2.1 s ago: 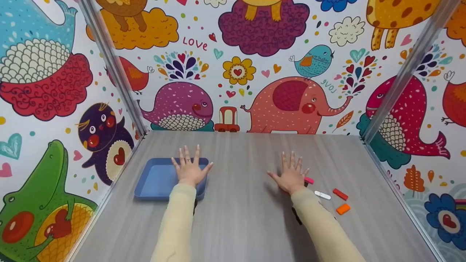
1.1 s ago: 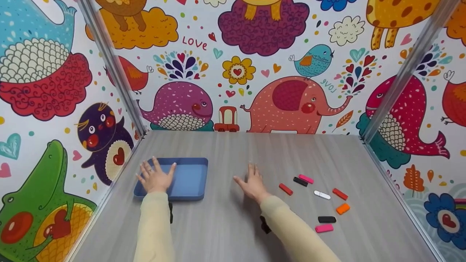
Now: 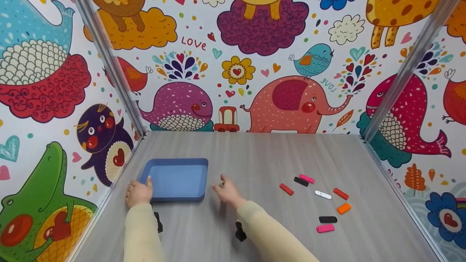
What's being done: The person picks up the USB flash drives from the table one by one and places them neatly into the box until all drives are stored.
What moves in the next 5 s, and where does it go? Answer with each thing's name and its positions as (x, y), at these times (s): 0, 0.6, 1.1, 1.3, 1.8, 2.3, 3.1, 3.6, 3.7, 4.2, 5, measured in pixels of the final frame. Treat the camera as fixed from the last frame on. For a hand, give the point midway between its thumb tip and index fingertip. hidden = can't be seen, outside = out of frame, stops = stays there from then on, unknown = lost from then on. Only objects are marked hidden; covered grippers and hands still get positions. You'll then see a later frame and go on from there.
blue plastic tray: (173, 180) (174, 179) (176, 179) (176, 179) (181, 180) (195, 180) (219, 187) (233, 195) (236, 197) (248, 205) (251, 209)
left hand: (139, 184) (141, 186) (141, 187) (141, 188) (146, 189) (158, 188) (182, 196) (195, 203) (198, 204) (208, 211) (210, 216)
right hand: (217, 182) (212, 188) (206, 192) (206, 191) (211, 191) (226, 187) (253, 191) (269, 202) (272, 204) (286, 213) (289, 220)

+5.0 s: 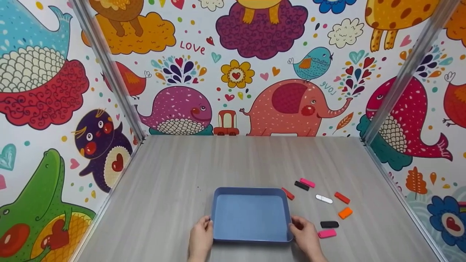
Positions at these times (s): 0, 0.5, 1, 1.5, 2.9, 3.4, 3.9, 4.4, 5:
right hand: (290, 225) (290, 225) (289, 225) (289, 225) (320, 220) (332, 227) (328, 233) (321, 234) (319, 234)

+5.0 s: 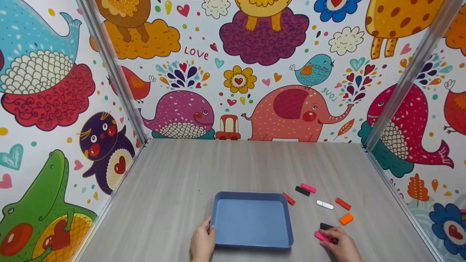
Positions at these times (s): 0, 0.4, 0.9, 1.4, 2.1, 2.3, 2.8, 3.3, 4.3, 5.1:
pink USB flash drive: (323, 237) (323, 237) (324, 236) (319, 232) (304, 224) (301, 222) (285, 218) (273, 218) (239, 222) (231, 233)
right hand: (319, 240) (320, 239) (320, 238) (315, 234) (301, 226) (297, 225) (281, 221) (268, 221) (235, 226) (227, 238)

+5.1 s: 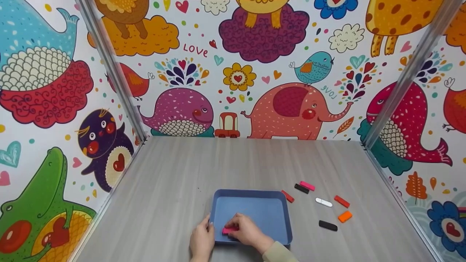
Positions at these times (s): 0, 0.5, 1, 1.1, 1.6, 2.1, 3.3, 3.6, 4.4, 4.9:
right hand: (226, 235) (227, 238) (228, 239) (228, 239) (227, 238) (227, 238) (240, 231) (247, 228) (270, 218) (285, 216)

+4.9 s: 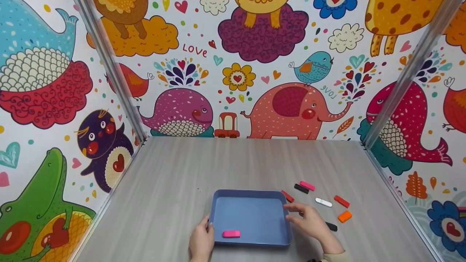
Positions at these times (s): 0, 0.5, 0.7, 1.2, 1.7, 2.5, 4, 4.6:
right hand: (285, 216) (301, 216) (308, 217) (320, 218) (326, 222) (323, 227) stops

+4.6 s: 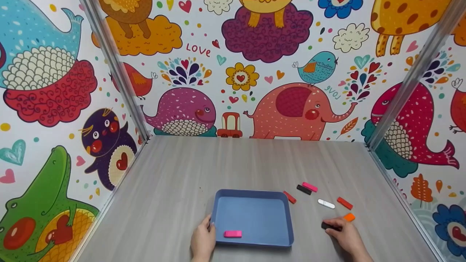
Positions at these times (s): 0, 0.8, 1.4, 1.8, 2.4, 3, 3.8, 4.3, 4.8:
black USB flash drive: (331, 226) (330, 227) (329, 222) (324, 219) (311, 214) (291, 211) (265, 212) (253, 213) (243, 218)
right hand: (325, 229) (325, 229) (324, 225) (319, 222) (305, 218) (286, 214) (259, 217) (246, 219) (237, 221)

